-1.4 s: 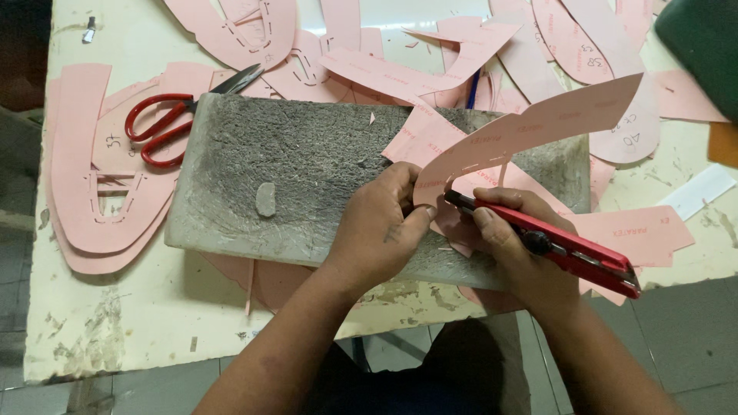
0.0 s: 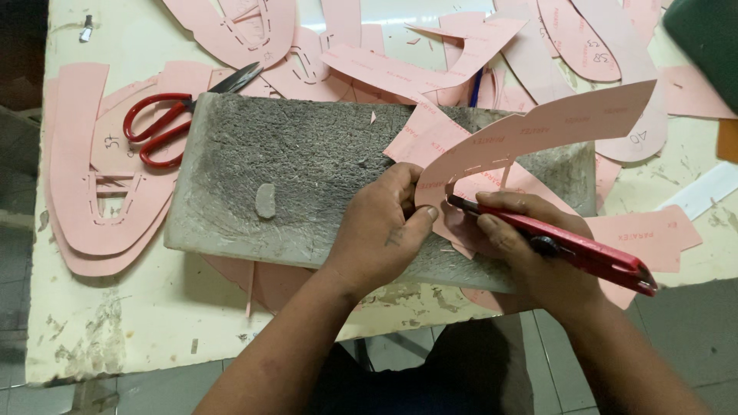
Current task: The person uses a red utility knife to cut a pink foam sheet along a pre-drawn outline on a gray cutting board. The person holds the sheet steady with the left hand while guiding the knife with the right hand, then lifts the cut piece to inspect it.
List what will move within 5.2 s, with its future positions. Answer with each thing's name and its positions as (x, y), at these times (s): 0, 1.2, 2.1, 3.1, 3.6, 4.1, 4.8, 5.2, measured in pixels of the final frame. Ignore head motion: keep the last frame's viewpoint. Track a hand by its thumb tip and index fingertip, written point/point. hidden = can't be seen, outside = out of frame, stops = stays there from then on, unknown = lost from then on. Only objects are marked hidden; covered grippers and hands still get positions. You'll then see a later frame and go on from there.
red utility knife: (556, 241) (550, 262) (598, 248) (622, 249) (560, 236) (552, 247) (556, 238) (537, 252)
pink U-shaped pattern piece: (475, 151) (473, 153) (443, 115) (442, 149) (439, 159) (440, 157) (438, 154) (436, 150)
left hand: (432, 210)/(431, 189) (434, 210)/(436, 178) (411, 199)/(400, 158) (425, 212)/(420, 171) (431, 213)/(411, 149) (430, 212)/(414, 149) (430, 211)/(414, 144) (429, 212)/(423, 148)
right hand: (489, 225)/(485, 203) (479, 240)/(474, 214) (547, 224)/(517, 210) (548, 230)/(544, 202) (494, 215)/(487, 199) (485, 226)/(482, 210) (494, 209)/(493, 199) (475, 216)/(477, 205)

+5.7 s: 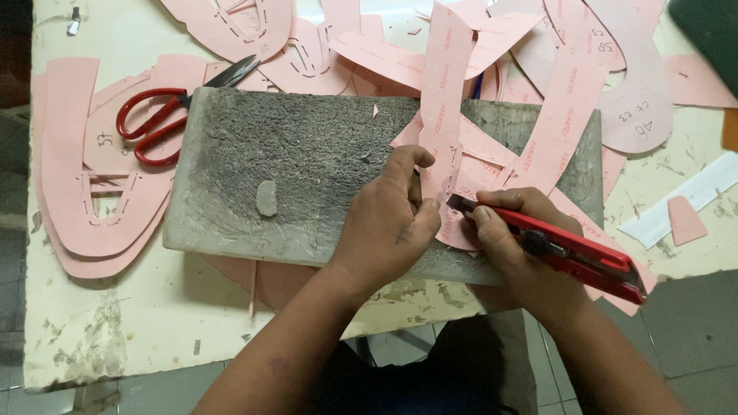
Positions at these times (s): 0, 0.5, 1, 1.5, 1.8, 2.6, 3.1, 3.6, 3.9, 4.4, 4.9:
pink U-shaped pattern piece: (441, 144) (444, 144) (447, 144) (452, 144) (455, 142) (444, 129) (465, 138) stops
left hand: (431, 206)/(424, 162) (430, 203)/(421, 171) (423, 194)/(415, 170) (429, 197)/(414, 160) (433, 196)/(418, 162) (426, 189)/(423, 178) stops
right hand: (483, 215)/(479, 202) (483, 223)/(482, 206) (484, 230)/(483, 210) (486, 228)/(487, 206) (490, 228)/(488, 209) (491, 226)/(489, 204) (491, 225)/(493, 199) (485, 225)/(485, 201) (486, 227)/(484, 205) (485, 232)/(487, 211) (484, 233)/(485, 213)

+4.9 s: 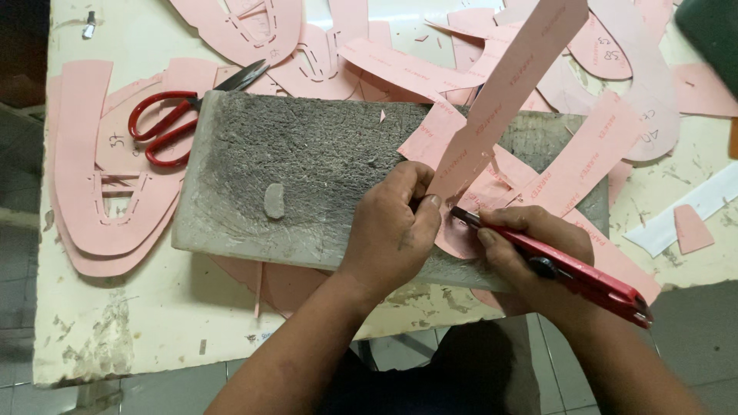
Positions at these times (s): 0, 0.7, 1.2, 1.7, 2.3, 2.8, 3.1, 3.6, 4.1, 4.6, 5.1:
red utility knife: (551, 259) (548, 267) (608, 266) (569, 278) (550, 267) (546, 267) (562, 277) (544, 275) (546, 262) (566, 286) (603, 271)
pink U-shaped pattern piece: (470, 149) (475, 150) (442, 132) (458, 139) (477, 151) (481, 156) (480, 155) (481, 157) (484, 157) (470, 147) (413, 131)
left hand: (435, 198)/(433, 182) (434, 200)/(433, 182) (423, 192)/(422, 175) (427, 195)/(431, 180) (433, 195)/(438, 177) (432, 200)/(441, 183) (431, 199)/(437, 184) (432, 198)/(438, 184) (431, 201)/(438, 185) (425, 198)/(429, 188) (420, 202)/(417, 156)
right hand: (489, 239)/(489, 219) (485, 244)/(486, 221) (552, 235)/(550, 225) (509, 244)/(517, 218) (488, 238)/(491, 214) (481, 241)/(482, 219) (496, 245)/(494, 225) (481, 247)/(483, 228) (484, 234)/(483, 213) (513, 245)/(524, 224) (552, 240)/(523, 219)

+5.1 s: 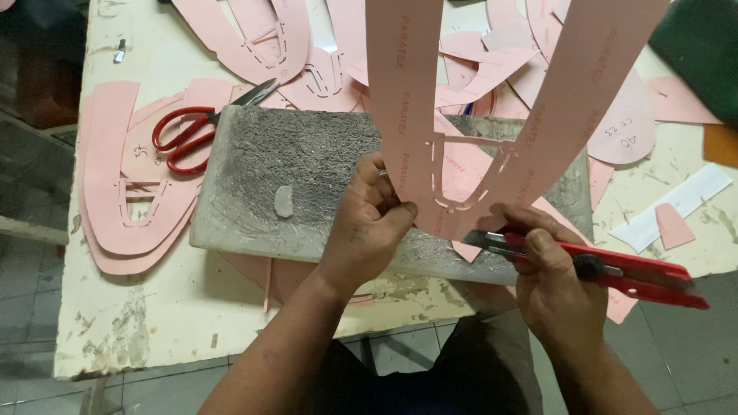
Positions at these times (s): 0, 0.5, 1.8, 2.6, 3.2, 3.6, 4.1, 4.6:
red utility knife: (590, 264) (646, 266) (542, 245) (548, 245) (549, 247) (546, 259) (555, 243) (556, 253)
pink U-shaped pattern piece: (409, 138) (415, 154) (417, 161) (418, 160) (422, 161) (423, 164) stops
left hand: (417, 203)/(414, 160) (430, 192)/(434, 176) (429, 194)/(421, 186) (431, 194)/(424, 184) (433, 197)/(428, 182) (430, 196)/(425, 175) (432, 200)/(426, 186) (433, 201)/(426, 186)
right hand: (542, 237)/(514, 219) (605, 236)/(573, 217) (486, 213)/(482, 206) (495, 212)/(492, 202) (498, 214)/(495, 205) (488, 224)/(485, 220) (496, 215)/(495, 205) (496, 221)/(495, 213)

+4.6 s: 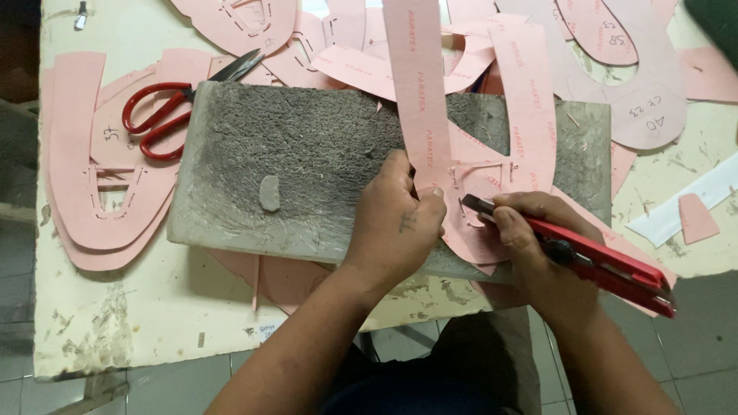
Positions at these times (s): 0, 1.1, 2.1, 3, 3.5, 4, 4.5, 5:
red utility knife: (568, 249) (556, 262) (548, 285) (577, 277) (557, 254) (555, 268) (610, 299) (588, 247)
pink U-shaped pattern piece: (429, 153) (433, 156) (437, 158) (439, 152) (425, 149) (429, 149) (427, 148) (438, 186)
left hand: (436, 191)/(428, 173) (435, 191)/(433, 165) (432, 190)/(430, 164) (442, 188)/(438, 173) (435, 188)/(429, 178) (432, 187)/(430, 166) (434, 188)/(433, 167) (451, 240)/(381, 159)
right hand: (504, 213)/(503, 203) (495, 223)/(495, 211) (495, 239)/(500, 226) (527, 231)/(529, 219) (502, 216)/(504, 202) (493, 228)/(492, 216) (561, 248)/(573, 232) (528, 209)/(523, 197)

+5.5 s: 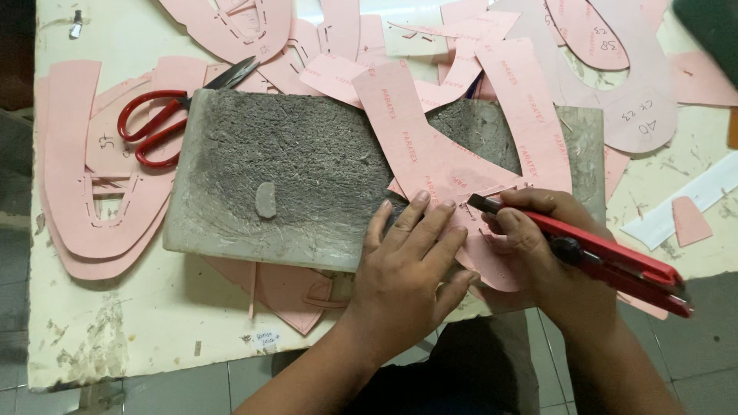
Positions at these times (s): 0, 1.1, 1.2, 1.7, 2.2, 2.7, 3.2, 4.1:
red utility knife: (579, 248) (554, 282) (559, 283) (580, 268) (575, 266) (575, 269) (567, 269) (565, 261)
left hand: (471, 277)/(458, 230) (476, 272)/(463, 227) (476, 271)/(462, 223) (413, 177)/(364, 132) (430, 188)/(434, 168) (427, 188)/(428, 173) (430, 186)/(428, 173) (427, 194)/(419, 175)
right hand: (510, 218)/(508, 201) (498, 236)/(502, 222) (502, 237)/(507, 223) (517, 234)/(518, 220) (513, 229)/(514, 212) (513, 233)/(515, 214) (507, 232)/(509, 215) (502, 229)/(506, 210)

